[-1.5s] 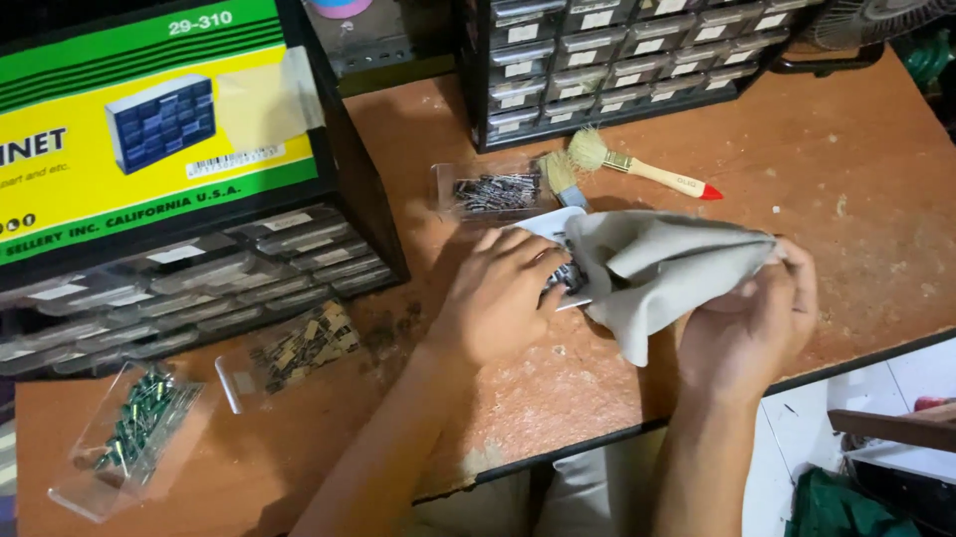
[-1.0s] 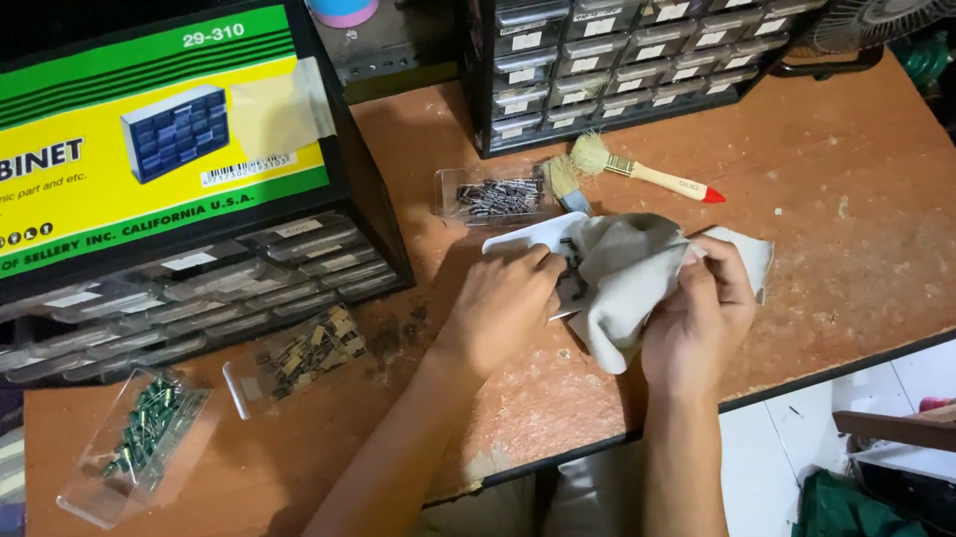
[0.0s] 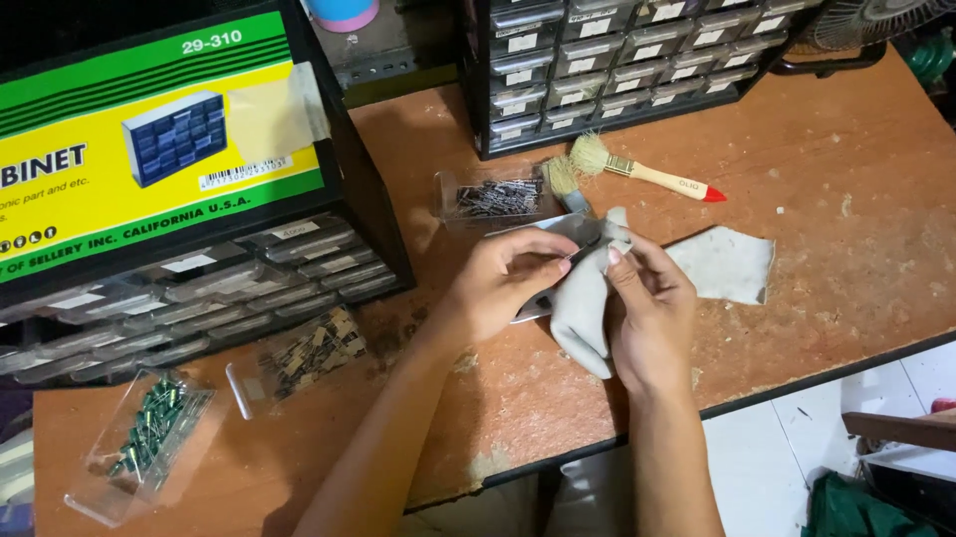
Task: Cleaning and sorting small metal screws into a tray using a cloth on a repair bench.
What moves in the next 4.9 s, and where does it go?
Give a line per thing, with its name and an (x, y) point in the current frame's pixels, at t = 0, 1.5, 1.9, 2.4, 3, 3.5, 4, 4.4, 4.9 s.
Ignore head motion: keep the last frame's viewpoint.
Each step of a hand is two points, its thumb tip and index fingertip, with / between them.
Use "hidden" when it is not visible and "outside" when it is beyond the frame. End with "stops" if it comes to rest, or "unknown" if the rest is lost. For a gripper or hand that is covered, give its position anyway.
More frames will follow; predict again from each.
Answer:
small bunch of dark metal parts: (550, 260) (527, 261) (527, 265) (537, 270) (534, 269) (521, 258) (528, 267) (520, 262) (521, 265)
left hand: (570, 271)/(576, 251) (575, 256)/(577, 261) (581, 263)/(584, 267) (589, 270)/(590, 273) (586, 273)/(591, 269) (572, 269)/(565, 260) (577, 275)/(572, 267) (570, 269)/(565, 262) (578, 273)/(578, 250)
right hand: (605, 251)/(612, 230) (591, 261)/(591, 251) (613, 273)/(594, 261) (603, 260)/(607, 256) (604, 267)/(611, 249) (564, 277)/(573, 264) (596, 266)/(597, 247) stops

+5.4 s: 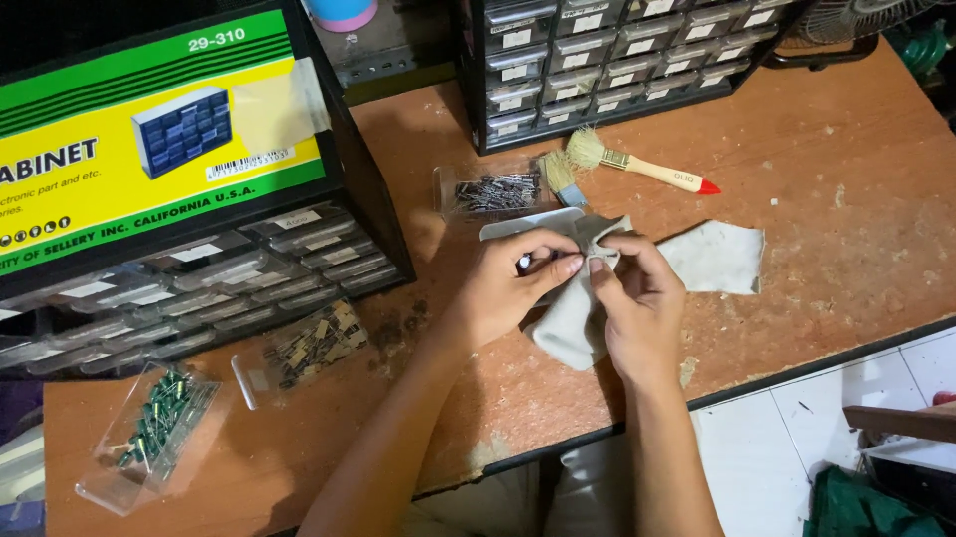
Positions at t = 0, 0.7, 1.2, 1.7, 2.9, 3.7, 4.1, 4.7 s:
light grey wiping cloth: (578, 295) (578, 297) (594, 281) (586, 282) (572, 291) stops
small bunch of dark metal parts: hidden hidden hidden hidden (550, 243) (531, 255) (532, 259) (523, 258)
left hand: (581, 259)/(585, 250) (574, 273)/(580, 249) (504, 213)/(502, 200) (505, 230)/(530, 197) (575, 243)/(580, 230) (582, 254)/(580, 246) (581, 264)/(576, 256) (570, 256)/(567, 248)
right hand: (590, 265)/(599, 250) (603, 263)/(608, 250) (641, 253)/(640, 243) (611, 254)/(614, 237) (584, 250)/(593, 244) (582, 263)/(581, 239) (593, 250)/(587, 245) (594, 253)/(593, 246)

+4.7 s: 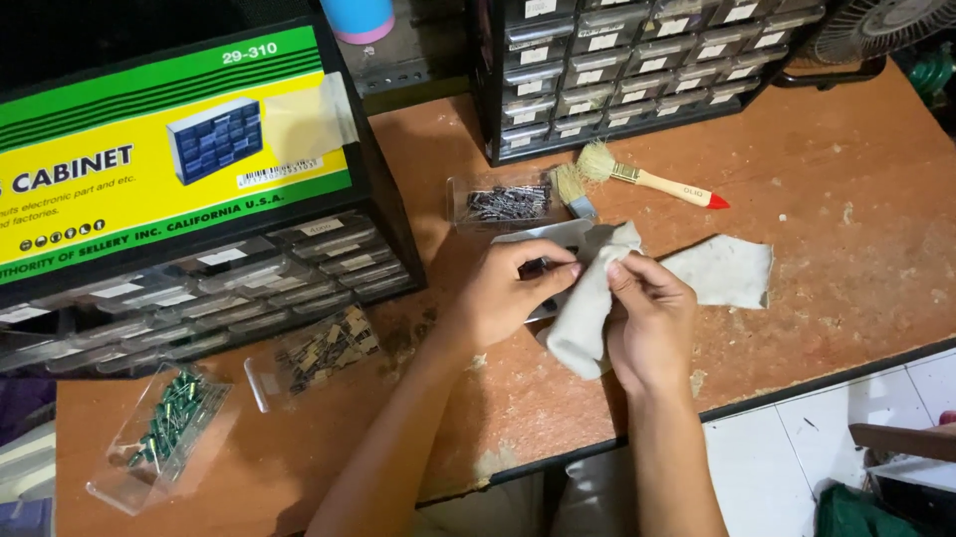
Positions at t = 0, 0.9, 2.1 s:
light grey wiping cloth: (589, 301) (587, 306) (612, 289)
left hand: (581, 267)/(578, 259) (579, 280)/(577, 270) (541, 231)/(538, 225)
right hand: (604, 264)/(604, 258) (590, 280)/(595, 272) (653, 263)/(662, 245)

